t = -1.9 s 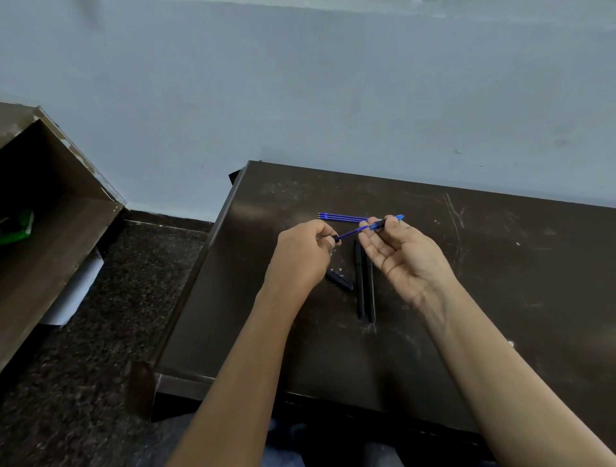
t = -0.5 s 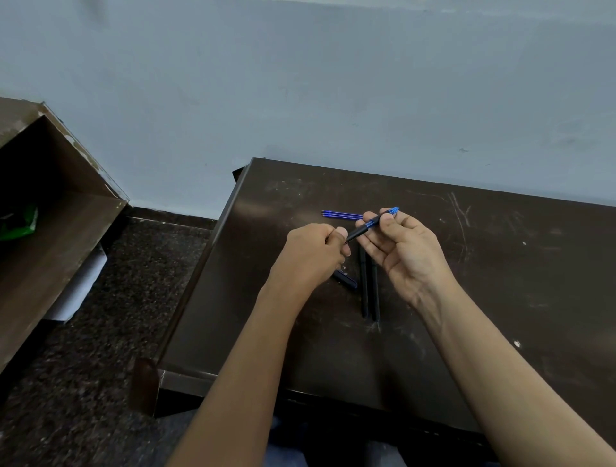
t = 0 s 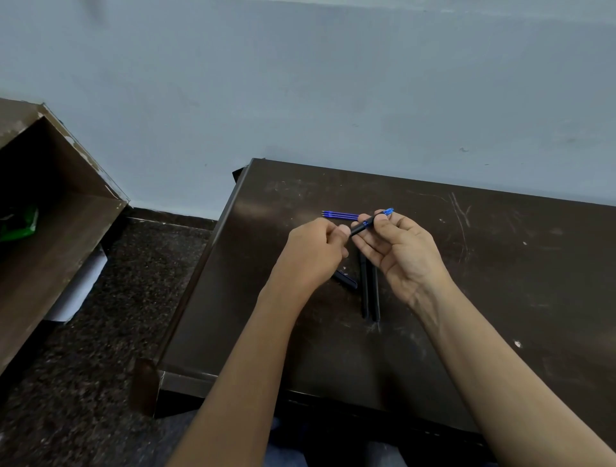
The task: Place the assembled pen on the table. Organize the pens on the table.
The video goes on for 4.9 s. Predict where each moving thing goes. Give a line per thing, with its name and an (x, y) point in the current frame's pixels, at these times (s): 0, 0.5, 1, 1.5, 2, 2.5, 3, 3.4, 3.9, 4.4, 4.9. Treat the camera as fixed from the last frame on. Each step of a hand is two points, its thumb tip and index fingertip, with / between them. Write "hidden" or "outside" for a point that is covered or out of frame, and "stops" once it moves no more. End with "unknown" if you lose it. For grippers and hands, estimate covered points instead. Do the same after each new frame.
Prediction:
dark pen with blue tip: (354, 231) (350, 234) (354, 233) (352, 233) (353, 234) (353, 236) (351, 234) (353, 235) (331, 235) (327, 240) (332, 241)
dark pen cap: (346, 279) (346, 279) (346, 279) (346, 279) (346, 279) (346, 279) (346, 279) (346, 279) (339, 277) (371, 236) (383, 229)
left hand: (344, 224)/(346, 235) (337, 225)/(343, 235) (347, 231)/(345, 240) (352, 232)/(342, 239) (345, 225)/(346, 245) (345, 228)/(347, 245) (339, 234)/(348, 246) (342, 237)/(351, 243) (321, 238)/(321, 237) (312, 240)/(316, 237) (319, 239)/(323, 238)
right hand: (375, 215)/(371, 212) (369, 218)/(366, 214) (368, 219)/(363, 216) (367, 217)/(362, 215) (368, 218)/(363, 217) (369, 218)/(364, 217) (365, 219)/(357, 212) (362, 218)/(359, 215) (339, 283)/(342, 264) (386, 243)/(372, 235) (400, 233)/(383, 224)

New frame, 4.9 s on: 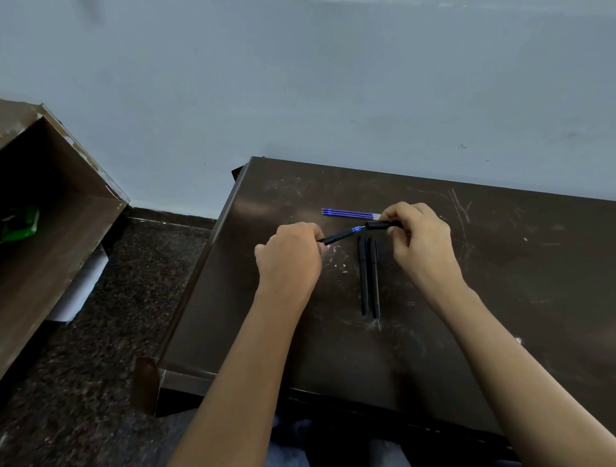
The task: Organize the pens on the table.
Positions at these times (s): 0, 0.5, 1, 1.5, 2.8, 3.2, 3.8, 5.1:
dark pen with blue tip: (331, 239) (358, 239) (349, 248) (351, 253) (357, 254) (351, 255) (310, 245) (311, 242)
dark pen cap: (382, 225) (383, 230) (359, 235) (356, 243) (359, 243) (353, 244) (310, 238) (311, 238)
pair of dark capped pens: (369, 276) (369, 276) (369, 276) (369, 276) (371, 270) (365, 264) (322, 256) (324, 265)
left hand: (318, 237)/(322, 235) (341, 237)/(354, 250) (341, 255)/(345, 264) (338, 260)/(337, 259) (359, 260)/(350, 250) (349, 262)/(345, 253) (306, 256)/(304, 249) (312, 247)/(302, 239)
right hand: (399, 230)/(382, 221) (388, 233)/(375, 228) (387, 237)/(389, 211) (372, 271)/(374, 251) (373, 267)/(381, 247) (360, 270)/(367, 249) (319, 264)/(328, 242) (367, 215)/(358, 214)

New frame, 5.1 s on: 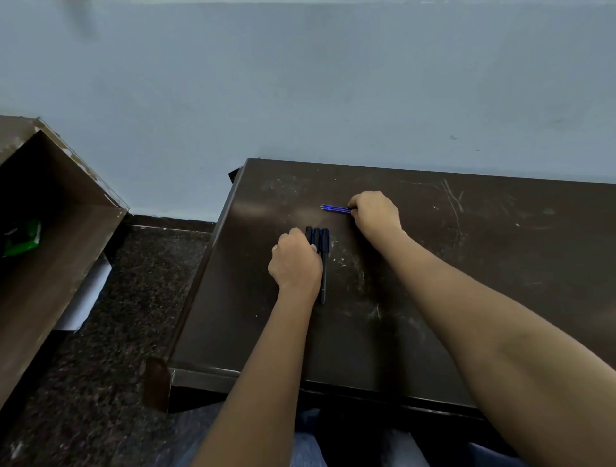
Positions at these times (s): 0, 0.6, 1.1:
pair of dark capped pens: (322, 259) (323, 246) (322, 261)
bunch of blue pen refills: (343, 210) (413, 254) (413, 251)
left hand: (310, 242)/(300, 236) (316, 250)/(307, 242) (306, 255)/(303, 240)
right hand: (362, 209)/(353, 209) (423, 265)/(423, 262) (420, 263)/(421, 261)

